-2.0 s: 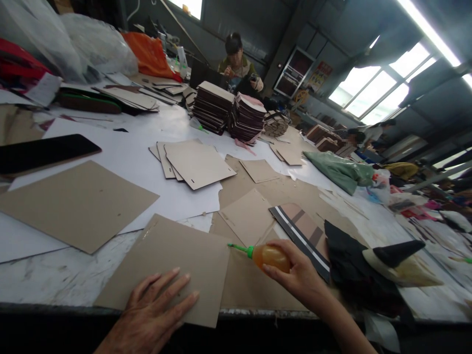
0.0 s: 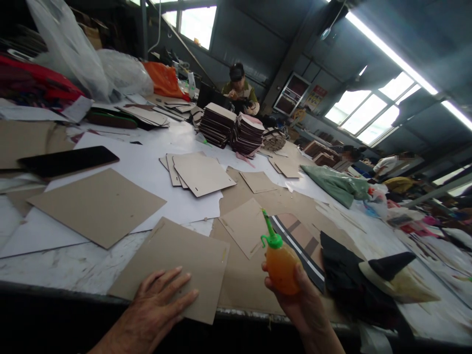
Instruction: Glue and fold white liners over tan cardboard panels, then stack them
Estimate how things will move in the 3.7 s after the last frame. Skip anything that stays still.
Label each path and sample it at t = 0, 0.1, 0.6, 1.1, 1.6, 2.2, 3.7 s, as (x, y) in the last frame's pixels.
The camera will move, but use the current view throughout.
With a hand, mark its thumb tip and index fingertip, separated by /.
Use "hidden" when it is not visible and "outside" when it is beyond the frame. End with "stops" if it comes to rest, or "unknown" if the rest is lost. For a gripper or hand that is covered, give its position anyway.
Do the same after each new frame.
amber glue bottle with green nozzle: (282, 265) (288, 267) (402, 293) (271, 281) (193, 240) (198, 262) (192, 332)
tan cardboard panel: (177, 268) (177, 269) (177, 269) (179, 260) (174, 263) (170, 258) (177, 258)
left hand: (175, 304)/(197, 295) (176, 303)/(197, 292) (172, 305)/(194, 289) (177, 298)/(192, 278) (125, 306)/(143, 288) (120, 308)/(137, 289) (110, 313)/(127, 302)
right hand: (296, 264)/(279, 250) (302, 264)/(281, 250) outside/(374, 244) (284, 281)/(270, 255) (187, 246)/(198, 228) (194, 263)/(198, 245) (189, 344)/(184, 312)

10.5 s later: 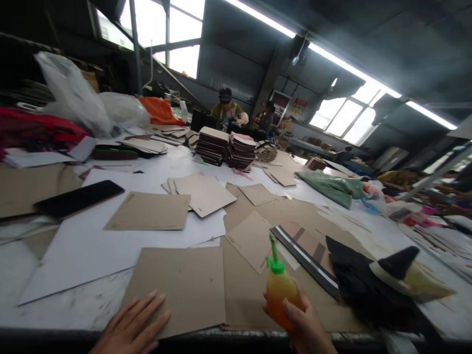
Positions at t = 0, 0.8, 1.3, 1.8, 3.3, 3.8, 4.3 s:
amber glue bottle with green nozzle: (282, 297) (186, 252) (177, 252) (176, 251) hidden hidden (241, 265)
tan cardboard panel: (178, 288) (170, 291) (165, 291) (170, 290) hidden hidden (176, 289)
left hand: (152, 338)/(170, 317) (142, 339)/(154, 317) (140, 332)/(155, 311) (143, 331)/(157, 311) unknown
right hand: (287, 300)/(280, 278) (182, 260)/(183, 241) (175, 259)/(171, 246) (174, 258)/(170, 247) unknown

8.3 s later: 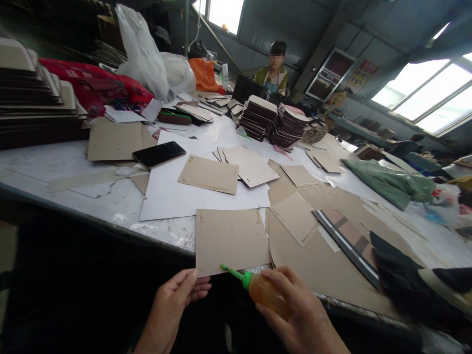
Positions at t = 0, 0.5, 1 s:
amber glue bottle with green nozzle: (266, 292) (283, 292) (296, 291)
tan cardboard panel: (232, 240) (228, 239) (221, 241)
left hand: (201, 269)/(206, 274) (196, 269)/(196, 269) (188, 275)/(188, 273)
right hand: (267, 304)/(260, 277) (282, 303)/(276, 278) (293, 298)/(289, 276)

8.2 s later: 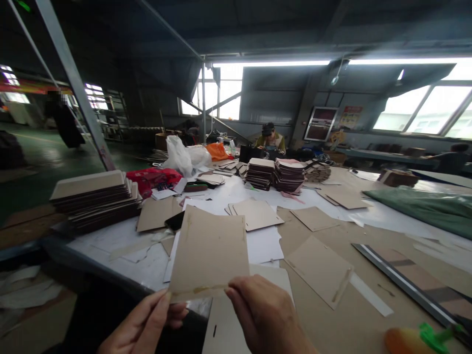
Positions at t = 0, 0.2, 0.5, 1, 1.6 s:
tan cardboard panel: (212, 251) (225, 241) (254, 250) (265, 297) (260, 312)
right hand: (234, 291)/(228, 296) (207, 272)/(226, 283) (246, 264)/(254, 286) (314, 318)/(315, 340) (308, 327)/(307, 351)

